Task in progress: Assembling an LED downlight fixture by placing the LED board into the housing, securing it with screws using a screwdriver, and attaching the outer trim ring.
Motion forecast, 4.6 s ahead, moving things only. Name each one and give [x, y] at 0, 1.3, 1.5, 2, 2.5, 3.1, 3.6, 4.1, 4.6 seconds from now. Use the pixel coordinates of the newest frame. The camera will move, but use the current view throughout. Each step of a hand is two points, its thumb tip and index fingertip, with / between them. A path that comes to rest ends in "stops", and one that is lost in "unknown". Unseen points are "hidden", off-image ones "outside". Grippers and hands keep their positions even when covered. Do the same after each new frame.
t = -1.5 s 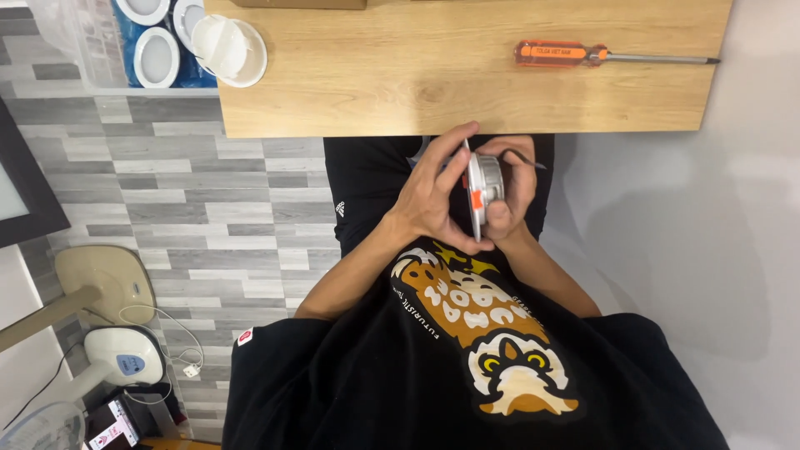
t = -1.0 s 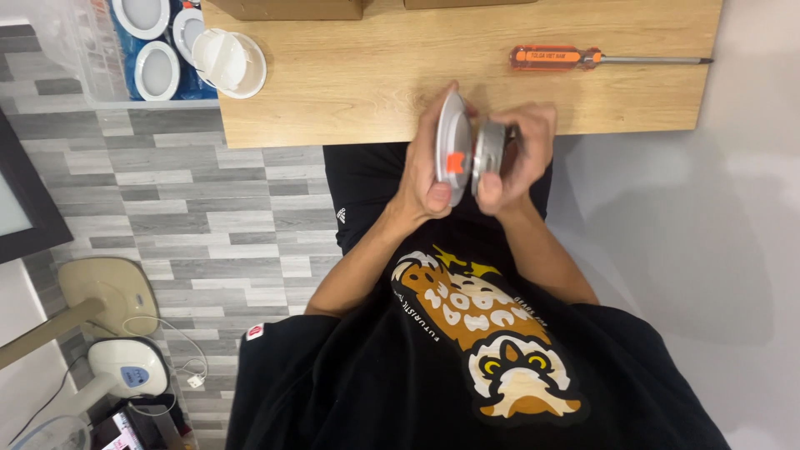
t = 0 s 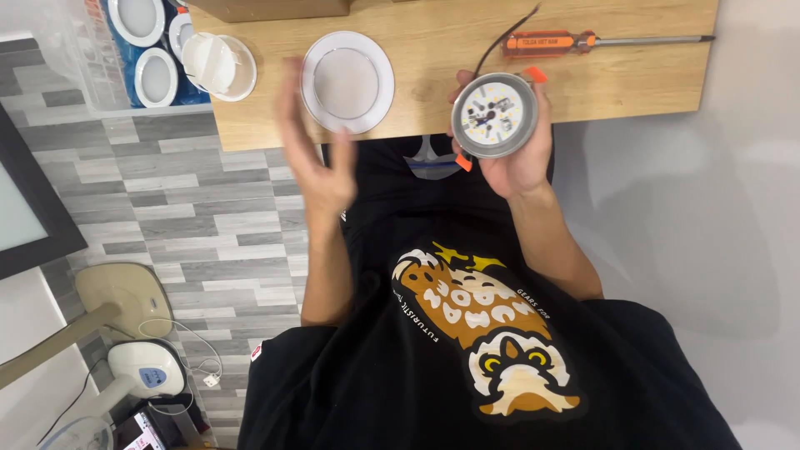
grey downlight housing with LED board and orange clips: [495, 115] [468, 90] stops
orange-handled screwdriver: [588, 41] [661, 100] [617, 82] [592, 73] [558, 76] [537, 71] [552, 62] [565, 74] [553, 80]
left hand: [343, 124]/[292, 73] [488, 116]/[454, 54] stops
right hand: [537, 84]/[464, 82] [721, 113]/outside [658, 84]/outside [632, 76]/[769, 27] [594, 73]/[668, 48] [560, 65]/[618, 30] [546, 65]/outside [570, 62]/outside [558, 56]/outside

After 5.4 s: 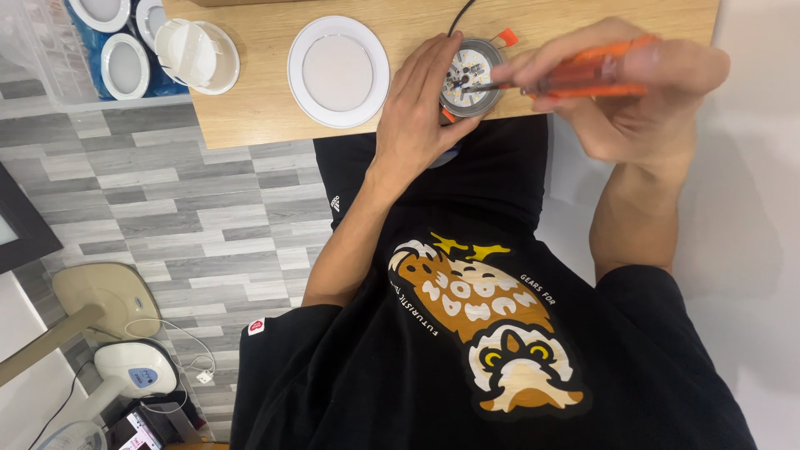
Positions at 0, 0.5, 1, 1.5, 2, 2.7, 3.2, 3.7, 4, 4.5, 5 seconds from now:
orange-handled screwdriver: [540, 85] [529, 87] [609, 43] [565, 47] [526, 61] [632, 48] [621, 35] [623, 40] [621, 45] [632, 39] [664, 45]
right hand: [534, 79]/[636, 71] [520, 89]/[635, 51] [637, 22]/[772, 1] [584, 28]/outside [524, 58]/[609, 14] [672, 22]/outside [646, 20]/outside [649, 23]/outside [653, 24]/outside [663, 23]/outside [676, 31]/outside

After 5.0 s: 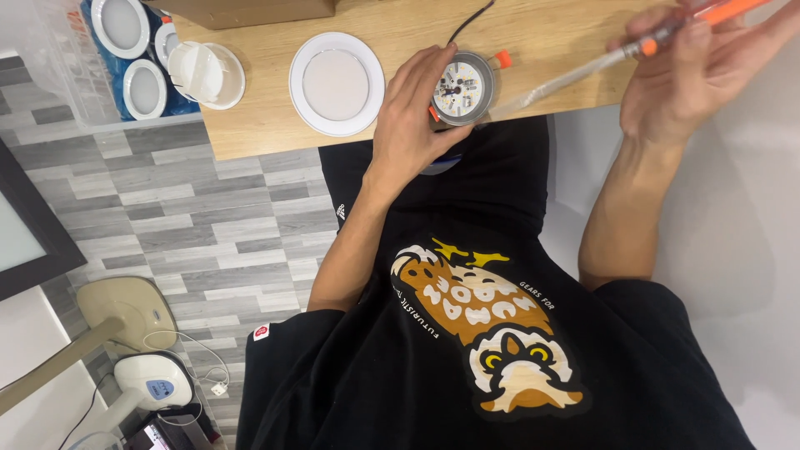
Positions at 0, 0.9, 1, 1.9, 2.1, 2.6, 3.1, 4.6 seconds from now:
grey downlight housing with LED board and orange clips: [461, 89] [479, 136] [476, 139] [468, 153] [479, 159] [464, 162] [453, 112] [465, 79]
orange-handled screwdriver: [648, 45] [541, 131] [540, 132] [527, 164] [546, 157] [523, 178] [599, 156] [587, 45]
left hand: [472, 119]/[452, 51] [467, 176]/[448, 110] [460, 171]/[446, 112] [439, 171]/[442, 120] [426, 171]/[446, 131] [451, 180]/[462, 127] [471, 156]/[449, 76] [489, 115]/[469, 45]
right hand: [658, 31]/outside [525, 129]/[505, 112] [526, 133]/[503, 112] [502, 172]/[502, 130] [569, 142]/[513, 139] [495, 181]/[498, 137] [636, 160]/[576, 122] [775, 43]/[640, 28]

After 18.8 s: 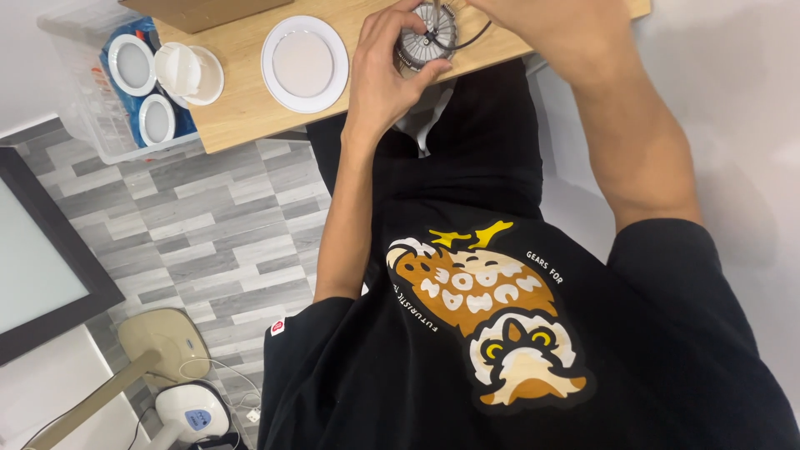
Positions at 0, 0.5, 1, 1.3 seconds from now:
grey downlight housing with LED board and orange clips: [425, 35] [425, 37] [419, 51] [414, 49]

